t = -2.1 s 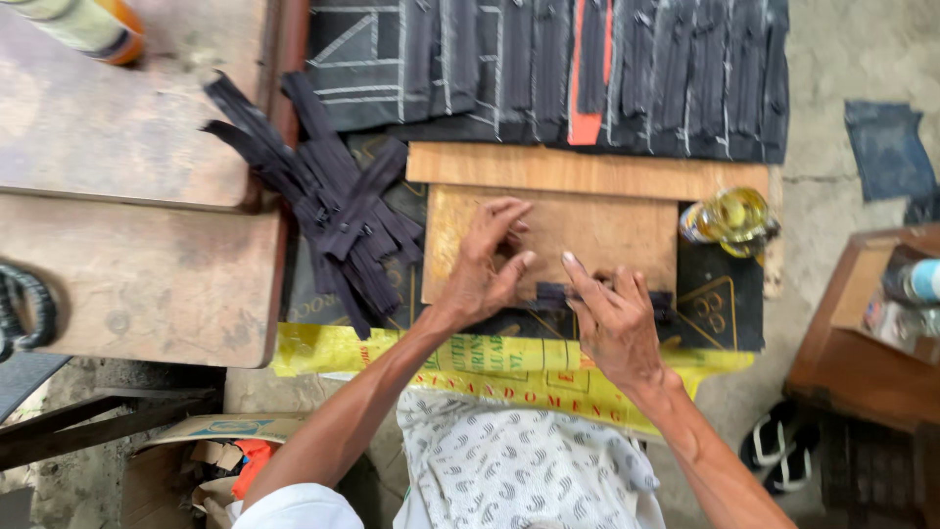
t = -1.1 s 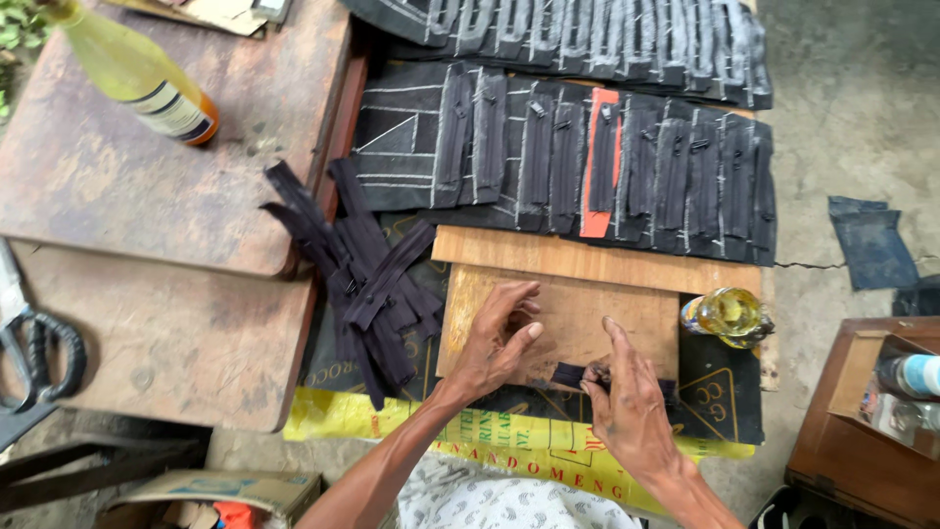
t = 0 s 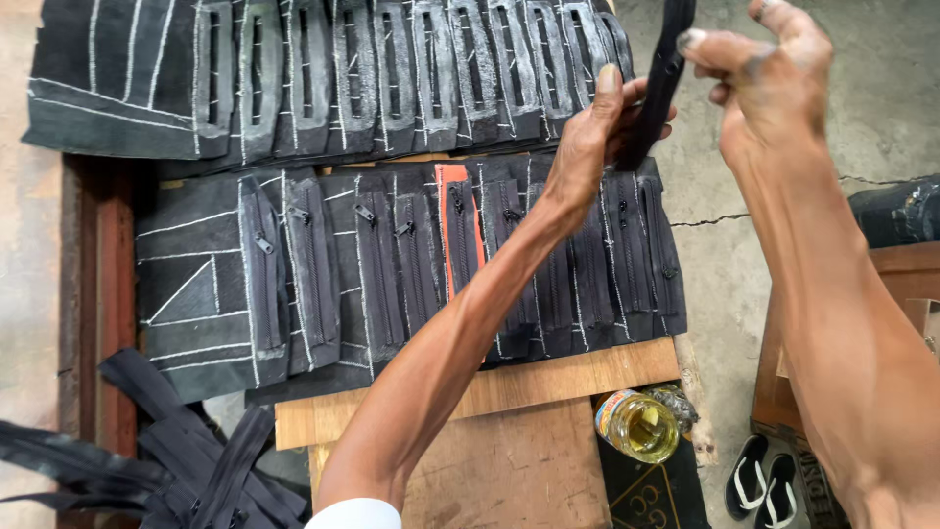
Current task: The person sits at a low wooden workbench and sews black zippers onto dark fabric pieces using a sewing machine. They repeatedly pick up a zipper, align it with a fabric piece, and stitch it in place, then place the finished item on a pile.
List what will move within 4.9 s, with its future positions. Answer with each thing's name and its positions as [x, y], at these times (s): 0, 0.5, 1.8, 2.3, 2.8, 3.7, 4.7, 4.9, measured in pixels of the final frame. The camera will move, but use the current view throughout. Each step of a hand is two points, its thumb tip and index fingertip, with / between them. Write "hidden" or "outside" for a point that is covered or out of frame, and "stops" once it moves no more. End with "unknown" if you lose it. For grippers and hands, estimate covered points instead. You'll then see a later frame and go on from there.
black zipper: [660, 84] [613, 72] [605, 73] [605, 73] [605, 73] hidden hidden hidden
black zipper: [232, 473] [232, 473] [232, 473] [278, 422] [325, 454] [567, 478] stops
left hand: [603, 82]/[652, 86] [603, 81]/[639, 104] [511, 198]/[511, 233] [225, 458]/[212, 446] outside outside outside outside
right hand: [710, 44]/[750, 4] [613, 39]/[668, 11] [700, 2]/outside [563, 474]/[562, 463] outside outside/[699, 521] outside outside

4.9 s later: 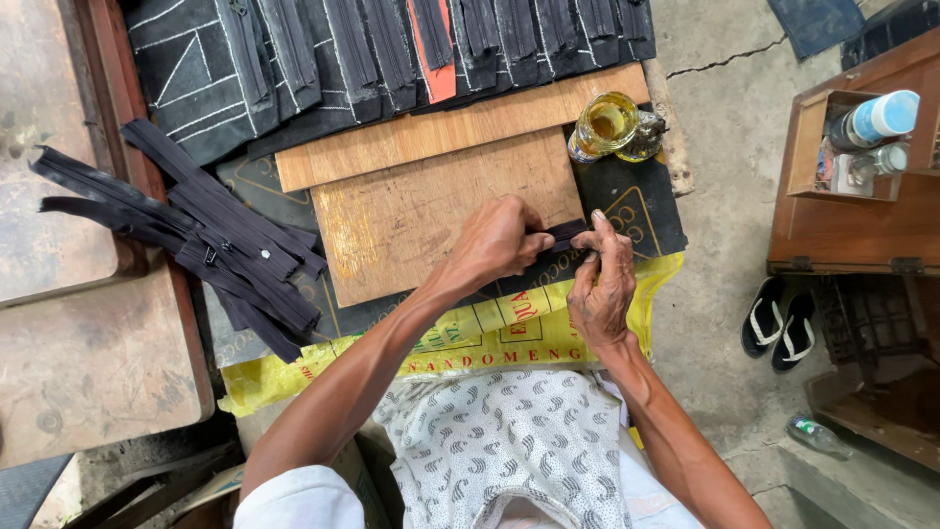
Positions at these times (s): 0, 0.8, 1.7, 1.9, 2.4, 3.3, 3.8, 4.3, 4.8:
black zipper: [549, 241] [504, 248] stops
left hand: [550, 239]/[540, 251] [461, 257]/[451, 239] [460, 261]/[452, 240] [458, 263]/[452, 242] [462, 265]/[455, 238] [458, 265]/[431, 238] [456, 263]/[427, 240] [456, 256]/[434, 232] [448, 267]/[495, 245]
right hand: [594, 256]/[598, 210] [566, 247]/[592, 208] [505, 258]/[574, 198] [507, 259]/[576, 203] [514, 270]/[494, 235] [518, 281]/[490, 249] [528, 276]/[501, 244] [531, 276]/[502, 244] [602, 231]/[626, 189]

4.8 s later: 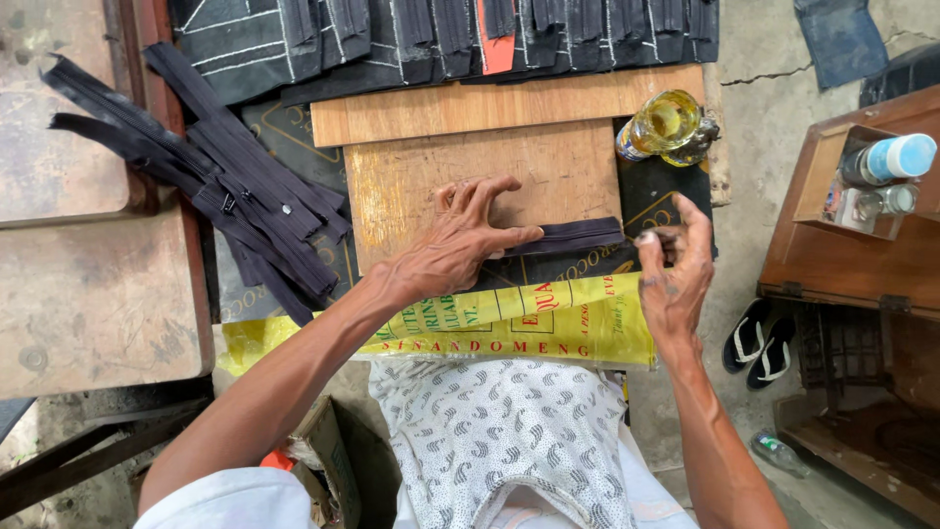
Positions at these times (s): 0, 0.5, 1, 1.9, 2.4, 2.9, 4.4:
left hand: [487, 250]/[541, 235] [479, 257]/[548, 258] [476, 262]/[547, 260] [475, 257]/[546, 256] [479, 261]/[546, 257] [479, 260]/[541, 254] [506, 223]/[527, 162]
right hand: [648, 237]/[679, 198] [621, 235]/[674, 191] [627, 234]/[684, 193] [625, 239]/[674, 200] [609, 252]/[631, 219] [550, 250]/[619, 200] [707, 175]/[667, 131]

